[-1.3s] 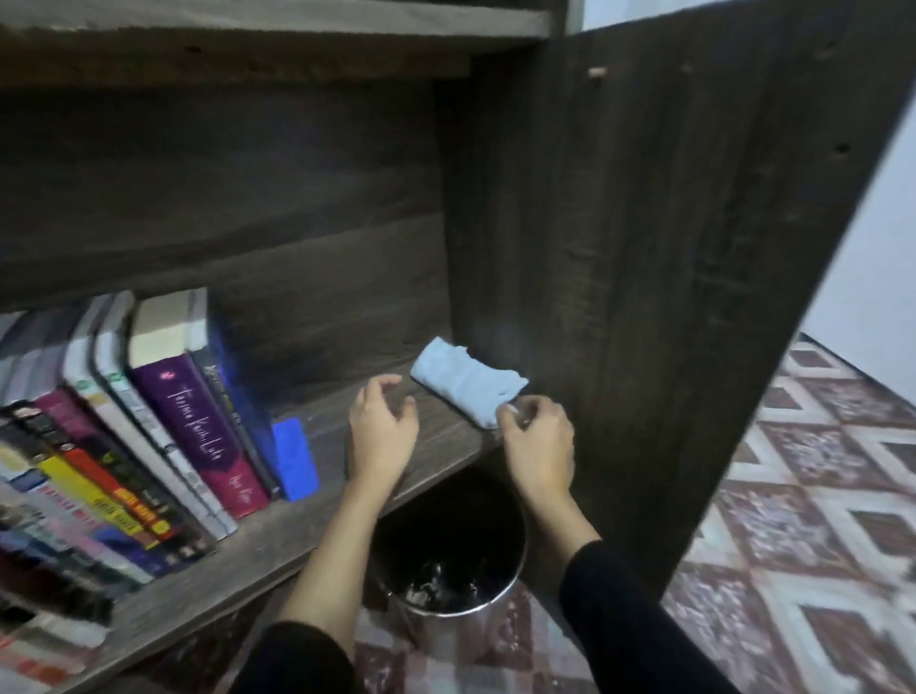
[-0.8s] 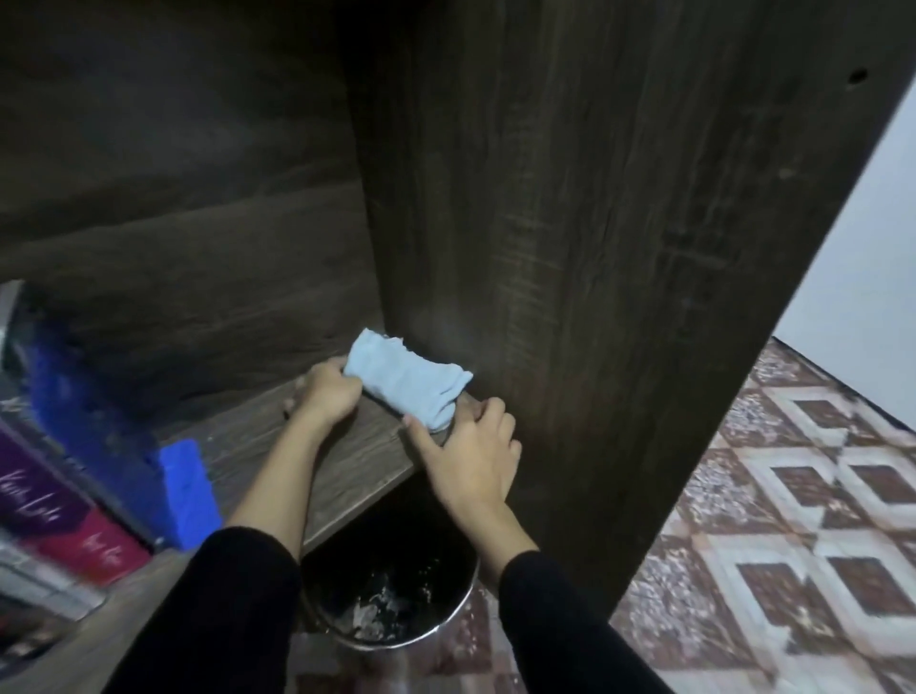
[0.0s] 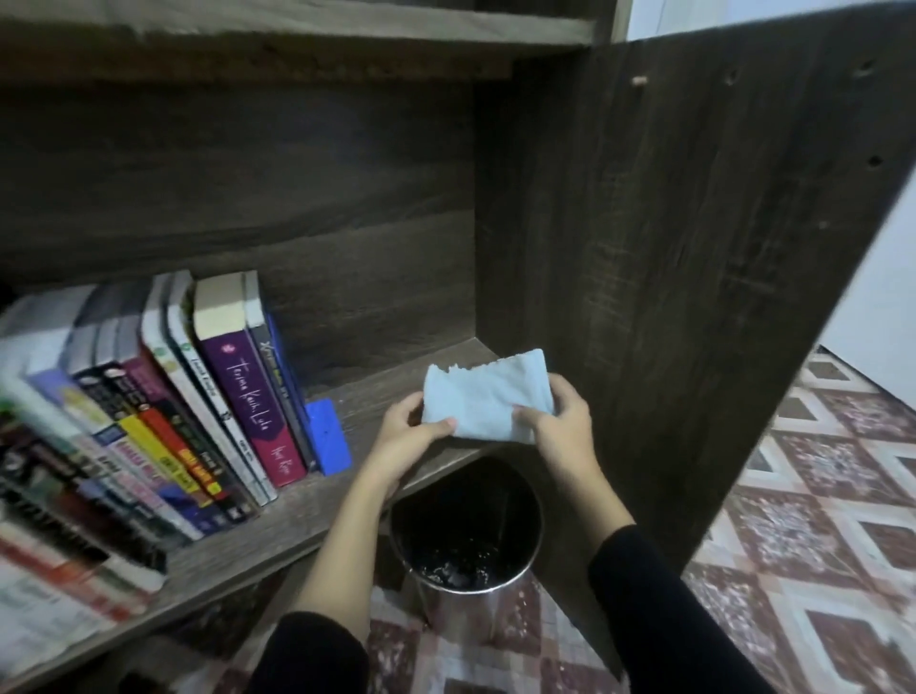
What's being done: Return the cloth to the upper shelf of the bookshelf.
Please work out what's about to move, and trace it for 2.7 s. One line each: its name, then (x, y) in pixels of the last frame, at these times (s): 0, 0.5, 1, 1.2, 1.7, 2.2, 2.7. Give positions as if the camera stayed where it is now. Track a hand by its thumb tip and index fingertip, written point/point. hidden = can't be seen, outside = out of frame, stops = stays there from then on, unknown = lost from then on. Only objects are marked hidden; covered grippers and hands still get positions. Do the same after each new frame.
light blue folded cloth: (488, 399) (491, 409) (476, 298) (490, 174) outside outside (447, 21)
left hand: (462, 419)/(442, 395) (478, 432)/(455, 405) (438, 290)/(382, 261) (436, 167)/(403, 164) outside outside outside
right hand: (515, 412)/(514, 383) (528, 410)/(520, 383) (537, 273)/(577, 225) (555, 203)/(547, 193) outside outside outside/(475, 9)

